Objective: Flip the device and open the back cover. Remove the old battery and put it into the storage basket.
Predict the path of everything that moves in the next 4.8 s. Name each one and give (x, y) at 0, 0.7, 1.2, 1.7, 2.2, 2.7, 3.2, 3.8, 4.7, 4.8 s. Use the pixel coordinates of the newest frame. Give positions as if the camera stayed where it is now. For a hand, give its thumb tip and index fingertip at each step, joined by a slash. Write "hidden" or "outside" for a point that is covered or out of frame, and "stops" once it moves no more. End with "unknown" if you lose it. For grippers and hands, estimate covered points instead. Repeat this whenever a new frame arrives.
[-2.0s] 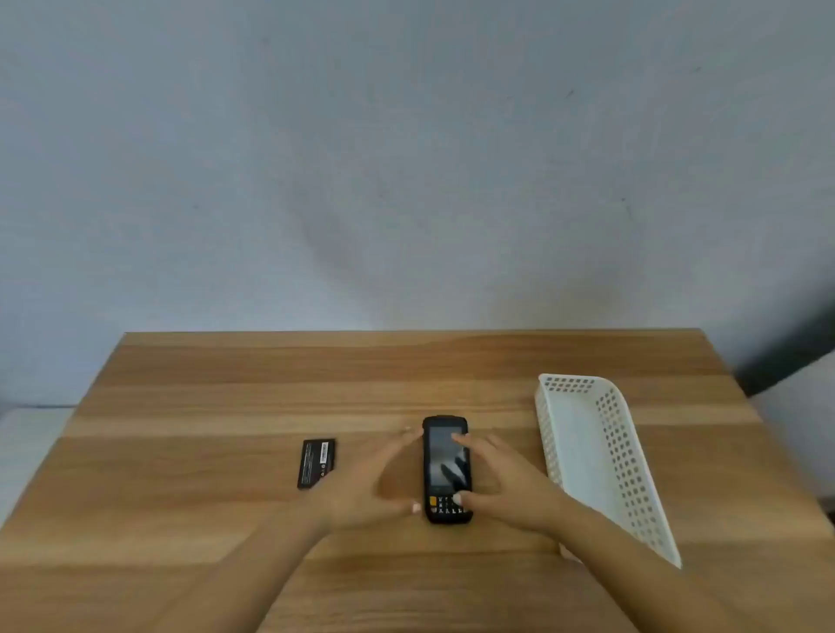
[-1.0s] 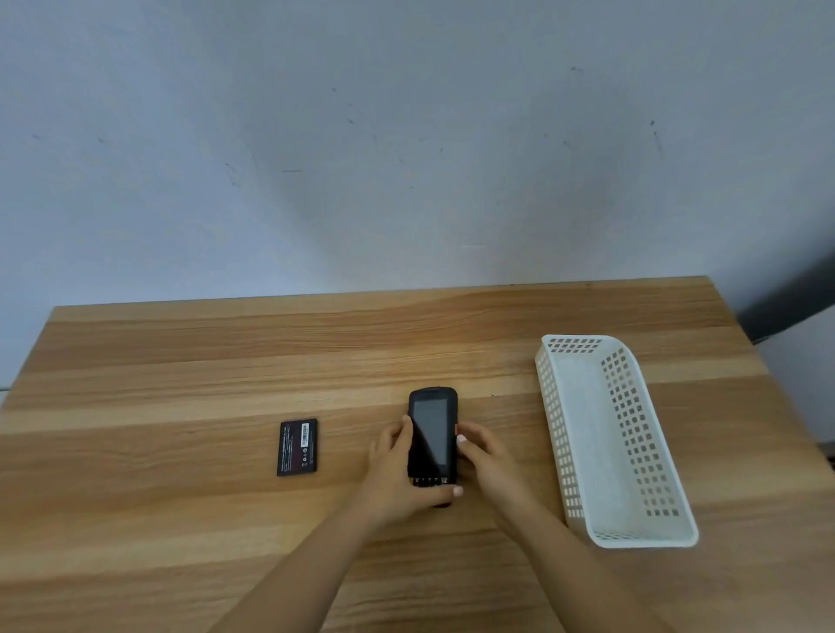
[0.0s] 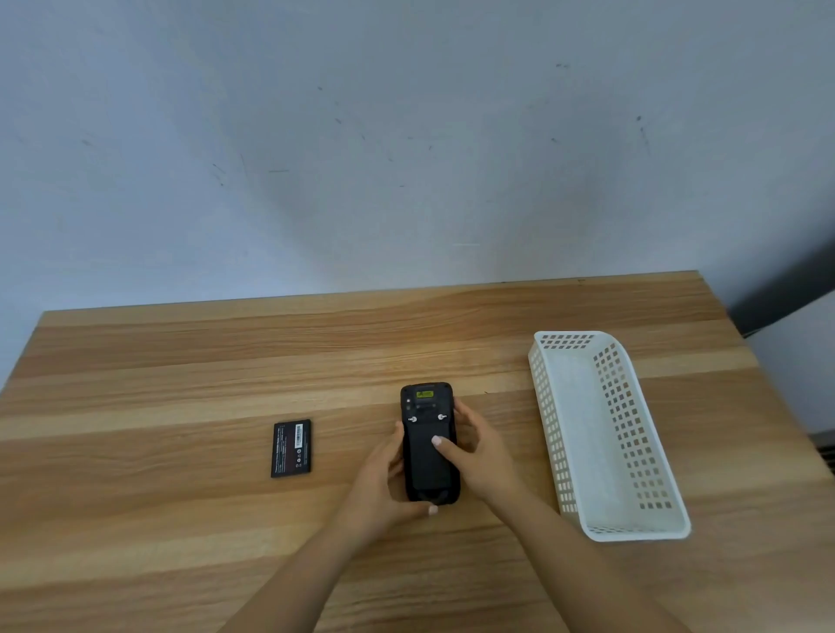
black back cover: (431, 453) (432, 454) (432, 454) (432, 454) (430, 453) (431, 448) (487, 446) (485, 451) (475, 460) (475, 460)
left hand: (442, 515)/(414, 421) (419, 448)/(391, 403) (414, 418)/(407, 387) (422, 415)/(408, 391) (436, 510)/(403, 391) stops
right hand: (434, 438)/(449, 396) (446, 423)/(455, 390) (443, 414)/(443, 387) (439, 411)/(444, 382) (428, 478)/(430, 413) (428, 441)/(429, 418) (494, 425)/(498, 404) (495, 428)/(502, 406) (435, 478)/(431, 429) (435, 479)/(433, 434)

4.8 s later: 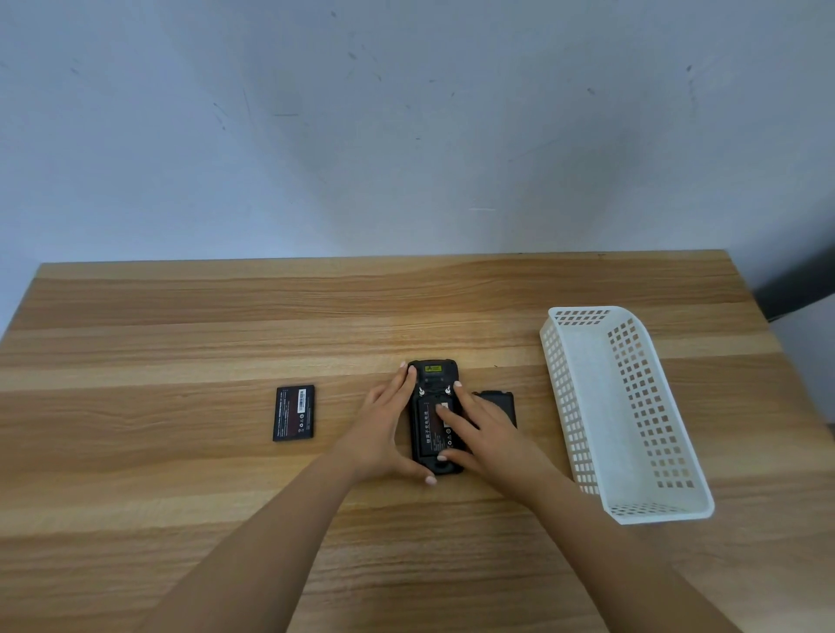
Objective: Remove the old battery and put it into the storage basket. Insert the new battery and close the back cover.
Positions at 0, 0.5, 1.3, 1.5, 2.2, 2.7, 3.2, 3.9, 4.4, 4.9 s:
black labeled battery: (437, 426) (435, 412) (449, 408) (450, 406) (619, 395) (598, 414) stops
black labeled battery: (294, 412) (294, 412) (294, 412) (294, 412) (294, 412) (294, 412) (294, 412) (293, 413) (343, 392) (441, 385)
left hand: (440, 482)/(412, 362) (439, 483)/(412, 362) (438, 483)/(411, 362) (437, 481)/(410, 361) (443, 484)/(413, 363) (442, 483)/(413, 362) (443, 484)/(413, 363) (320, 423)/(270, 412) (361, 406)/(336, 390) (441, 400)/(418, 378)
right hand: (441, 450)/(440, 405) (446, 413)/(442, 400) (454, 430)/(459, 412) (455, 427)/(456, 406) (634, 395)/(632, 373) (620, 419)/(633, 396) (493, 404)/(489, 372) (464, 415)/(466, 377) (463, 401)/(465, 369) (445, 395)/(438, 370)

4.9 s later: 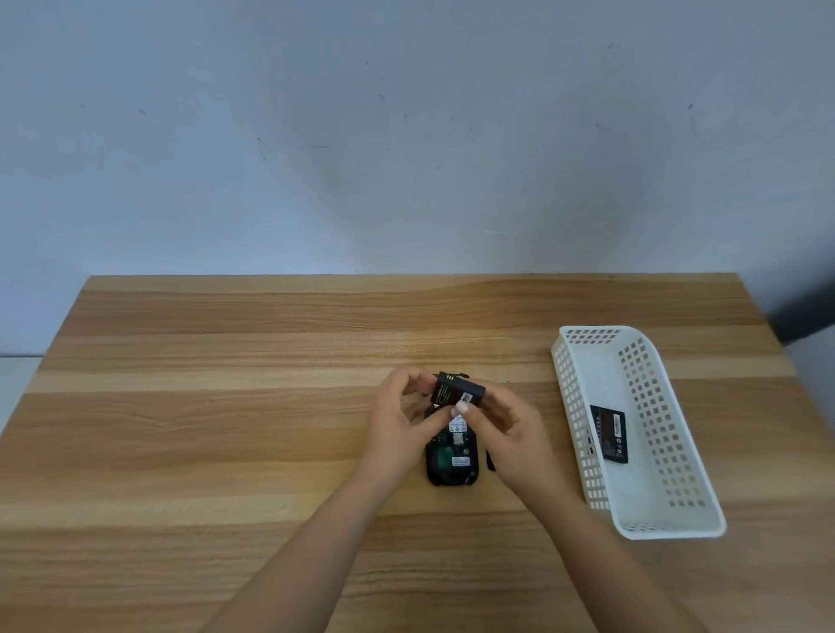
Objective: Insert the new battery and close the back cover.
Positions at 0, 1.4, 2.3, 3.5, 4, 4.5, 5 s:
black back cover: (492, 458) (492, 458) (492, 458) (513, 415) (453, 432) stops
black labeled battery: (457, 395) (452, 435) (451, 437) (452, 438) hidden hidden hidden
left hand: (456, 411)/(435, 389) (454, 460)/(432, 420) (445, 458)/(426, 416) (434, 454)/(425, 417) (435, 444)/(425, 417) (434, 450)/(423, 420) (438, 419)/(425, 392)
right hand: (460, 405)/(454, 382) (460, 437)/(469, 421) (464, 447)/(475, 418) (511, 419)/(519, 411) (458, 443)/(470, 430) (455, 447)/(479, 429) (468, 415)/(482, 400)

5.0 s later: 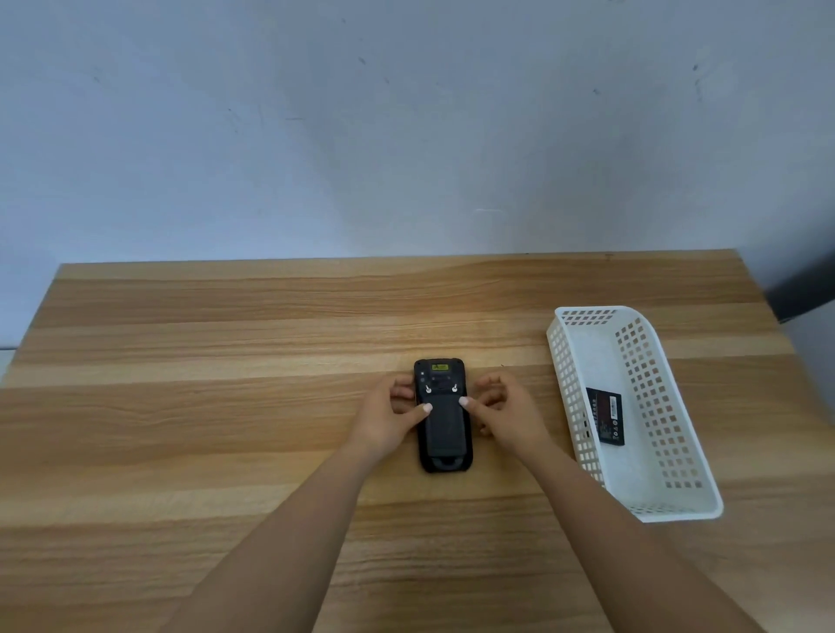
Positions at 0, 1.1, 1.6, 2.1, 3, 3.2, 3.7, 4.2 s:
black handheld scanner device: (442, 415) (442, 415) (442, 415) (442, 415) (420, 409) (416, 422) (447, 420) (447, 418)
left hand: (430, 406)/(416, 379) (430, 419)/(426, 392) (430, 418)/(423, 392) (428, 418)/(428, 384) (447, 417)/(417, 386) (414, 410)/(418, 397) (461, 494)/(420, 393) (450, 484)/(417, 388)
right hand: (461, 401)/(475, 386) (460, 407)/(459, 391) (460, 407)/(458, 389) (461, 408)/(457, 376) (462, 406)/(445, 393) (454, 401)/(447, 387) (460, 411)/(470, 381) (463, 405)/(468, 380)

